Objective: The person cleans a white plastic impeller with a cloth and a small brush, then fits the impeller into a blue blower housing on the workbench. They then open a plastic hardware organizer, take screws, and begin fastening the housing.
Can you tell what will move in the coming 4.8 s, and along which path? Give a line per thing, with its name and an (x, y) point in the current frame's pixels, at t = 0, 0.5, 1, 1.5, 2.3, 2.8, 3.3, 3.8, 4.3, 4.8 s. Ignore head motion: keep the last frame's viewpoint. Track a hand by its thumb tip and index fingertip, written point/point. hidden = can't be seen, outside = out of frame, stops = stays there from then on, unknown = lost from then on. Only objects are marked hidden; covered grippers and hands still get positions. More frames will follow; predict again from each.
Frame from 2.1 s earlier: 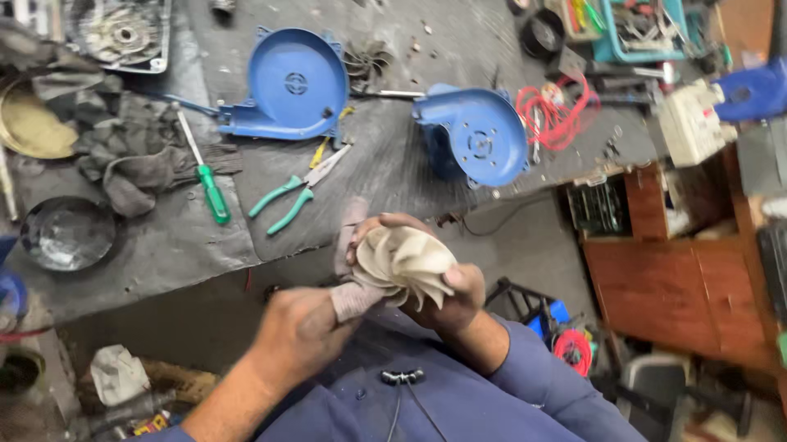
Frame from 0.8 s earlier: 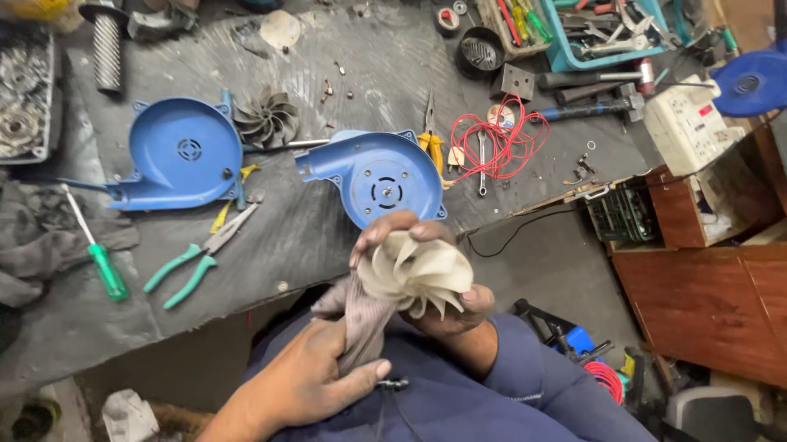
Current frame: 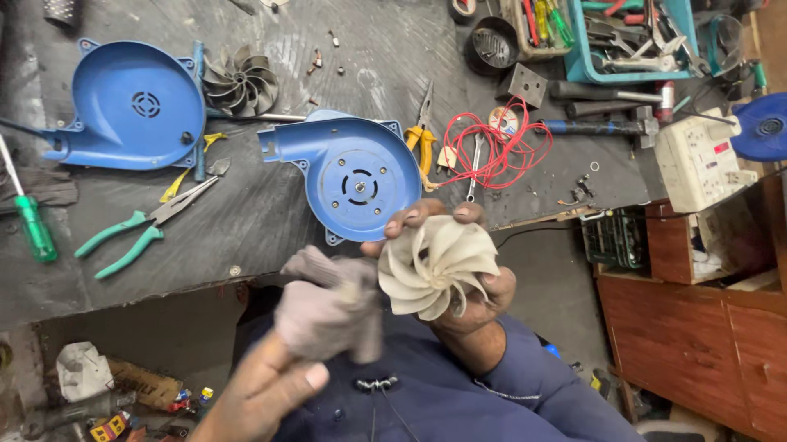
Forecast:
white plastic impeller: (437, 266) (436, 283) (447, 299) (433, 276) (423, 255) (428, 253) (433, 277) (412, 274) (353, 271) (220, 284)
pinkish checked cloth: (330, 307) (350, 304) (371, 288) (382, 288) (389, 277) (355, 318) (376, 288) (389, 287) (337, 267) (250, 289)
left hand: (320, 364)/(340, 302) (368, 346)/(388, 310) (403, 337)/(402, 315) (398, 311)/(395, 294) (425, 326)/(388, 242) (393, 343)/(366, 302) (373, 308)/(383, 288) (365, 314)/(356, 270) (315, 285)/(286, 279) (214, 308)/(215, 288)
right hand: (496, 278)/(460, 221) (466, 325)/(468, 241) (456, 352)/(491, 268) (453, 318)/(462, 233) (440, 277)/(417, 190) (473, 262)/(440, 191) (421, 330)/(470, 251) (437, 323)/(454, 248) (365, 330)/(393, 212) (219, 349)/(259, 256)

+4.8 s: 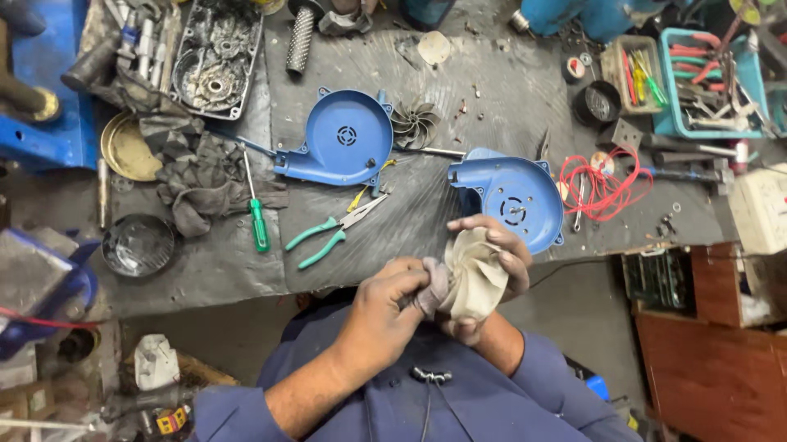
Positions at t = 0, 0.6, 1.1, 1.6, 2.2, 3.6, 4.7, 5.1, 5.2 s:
white plastic impeller: (473, 274) (469, 286) (457, 315) (483, 296) (592, 212) (636, 233) (649, 228) (632, 227) (630, 228)
pinkish checked cloth: (432, 286) (320, 244) stops
small blue brush: (243, 141) (243, 141) (245, 134) (246, 126) (520, 284) (580, 284) (570, 272) (578, 290) (584, 299)
left hand: (435, 295)/(436, 280) (253, 263)/(269, 245) (275, 145)/(267, 148) (256, 141)/(254, 143) (474, 308)/(495, 281) (554, 317)/(582, 277) (548, 314)/(554, 282) (539, 325)/(560, 290) (541, 333)/(568, 298)
right hand: (469, 322)/(511, 255) (526, 276)/(474, 225) (523, 285)/(445, 251) (539, 282)/(485, 245) (649, 211)/(619, 173) (696, 228)/(678, 197) (698, 248)/(688, 204) (693, 218)/(664, 182) (689, 218)/(654, 182)

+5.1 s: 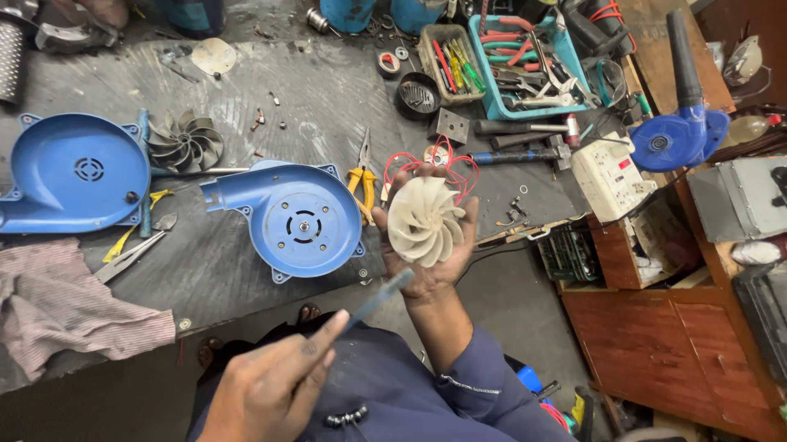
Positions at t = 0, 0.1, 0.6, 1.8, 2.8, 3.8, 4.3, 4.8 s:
white plastic impeller: (424, 221) (425, 222) (425, 233) (426, 213) (371, 225) (272, 292) (281, 317) (303, 256)
small blue brush: (373, 303) (382, 312) (390, 301) (396, 273) (347, 275) (228, 362) (248, 392) (275, 314)
left hand: (328, 355)/(339, 310) (334, 364)/(350, 318) (327, 372)/(360, 324) (359, 337)/(379, 287) (283, 352)/(314, 295) outside/(191, 378) outside/(197, 407) (193, 384)/(249, 317)
right hand: (481, 200)/(439, 167) (480, 200)/(431, 169) (481, 223)/(442, 181) (495, 207)/(460, 165) (441, 216)/(402, 175) (346, 323)/(341, 262) (336, 353)/(319, 277) (385, 231)/(345, 217)

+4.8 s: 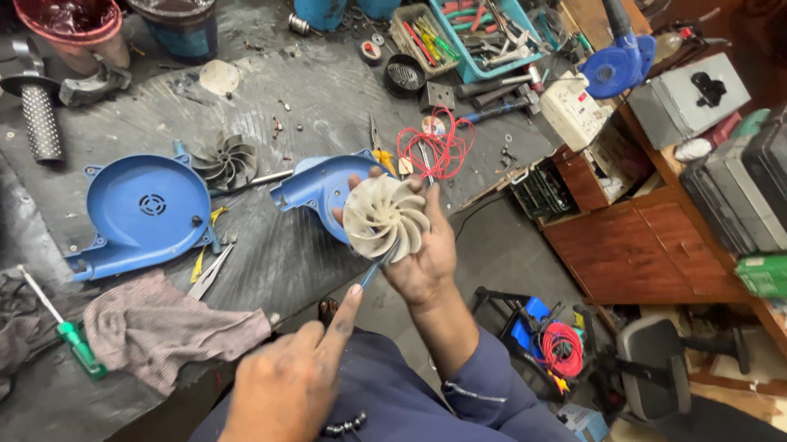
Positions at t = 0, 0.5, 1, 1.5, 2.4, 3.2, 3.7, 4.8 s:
white plastic impeller: (385, 219) (450, 181) (442, 180) (458, 174) (459, 173) (443, 187) (472, 170) (453, 224)
small blue brush: (371, 271) (369, 257) (435, 232) (443, 234) (355, 205) (439, 244) (414, 278) (397, 257)
left hand: (323, 343)/(356, 277) (328, 332)/(358, 273) (409, 305)/(425, 248) (405, 315)/(426, 254) (357, 282)/(354, 231) (407, 309)/(427, 253) (373, 329)/(393, 264) (387, 288)/(381, 259)
right hand: (443, 183)/(416, 177) (498, 167)/(476, 127) (489, 161)/(470, 148) (499, 161)/(490, 135) (495, 149)/(490, 135) (477, 159)/(444, 140) (503, 153)/(492, 130) (503, 206)/(440, 167)

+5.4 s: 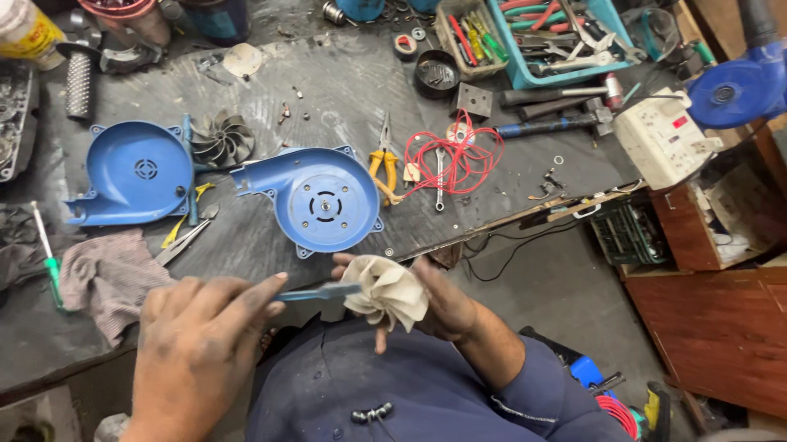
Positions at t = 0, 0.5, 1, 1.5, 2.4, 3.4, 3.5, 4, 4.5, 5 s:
white plastic impeller: (385, 291) (359, 296) (351, 286) (345, 271) (236, 350) (255, 385) (249, 386) (242, 388) (265, 365) (220, 376)
pinkish checked cloth: (113, 279) (113, 279) (113, 279) (113, 279) (113, 279) (113, 279) (113, 279) (113, 279) (113, 279) outside
small blue brush: (307, 295) (325, 306) (300, 291) (273, 276) (83, 355) (115, 381) (114, 382) (93, 294) (2, 227) (34, 246)
left hand: (273, 314)/(278, 278) (264, 326)/(268, 297) (286, 286)/(287, 274) (207, 298)/(219, 274) outside/(20, 332) (62, 380)/(54, 357) (65, 381)/(58, 357) (72, 317)/(56, 316) (62, 287)/(48, 264) (26, 322)/(55, 309)
right hand: (421, 254)/(341, 258) (368, 309)/(335, 256) (342, 308)/(322, 256) (351, 264)/(321, 236) (243, 332)/(223, 315) (311, 345)/(240, 323) (300, 342)/(236, 326) (279, 338)/(227, 336) (305, 318)/(244, 315) (265, 364)/(231, 313)

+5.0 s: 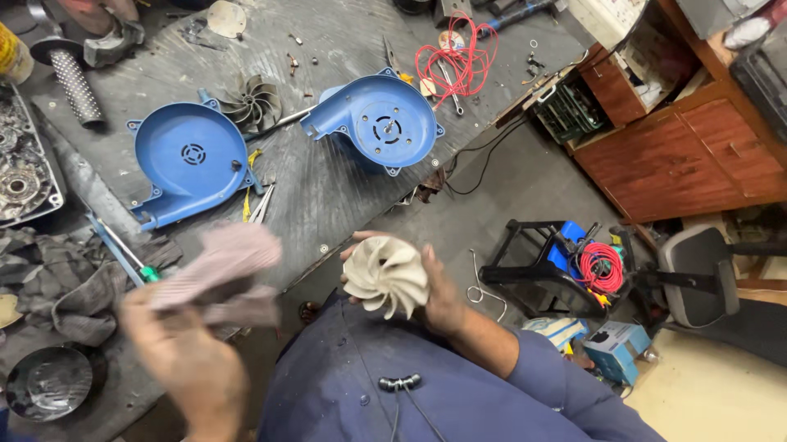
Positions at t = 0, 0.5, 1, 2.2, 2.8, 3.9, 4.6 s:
white plastic impeller: (386, 276) (380, 314) (370, 313) (376, 330) (391, 328) (418, 233) (459, 169)
pinkish checked cloth: (224, 276) (335, 275) (318, 289) (247, 313) (362, 295) (313, 233) (402, 175)
left hand: (197, 298)/(202, 288) (344, 297)/(335, 273) (326, 282)/(315, 282) (314, 285)/(298, 277) (356, 305)/(352, 286) (369, 238)/(370, 204) (425, 182)/(410, 149)
right hand: (432, 243)/(358, 235) (399, 343)/(364, 261) (387, 311)/(344, 266) (414, 321)/(351, 287) (387, 291)/(348, 263) (406, 292)/(413, 180) (509, 142)/(428, 140)

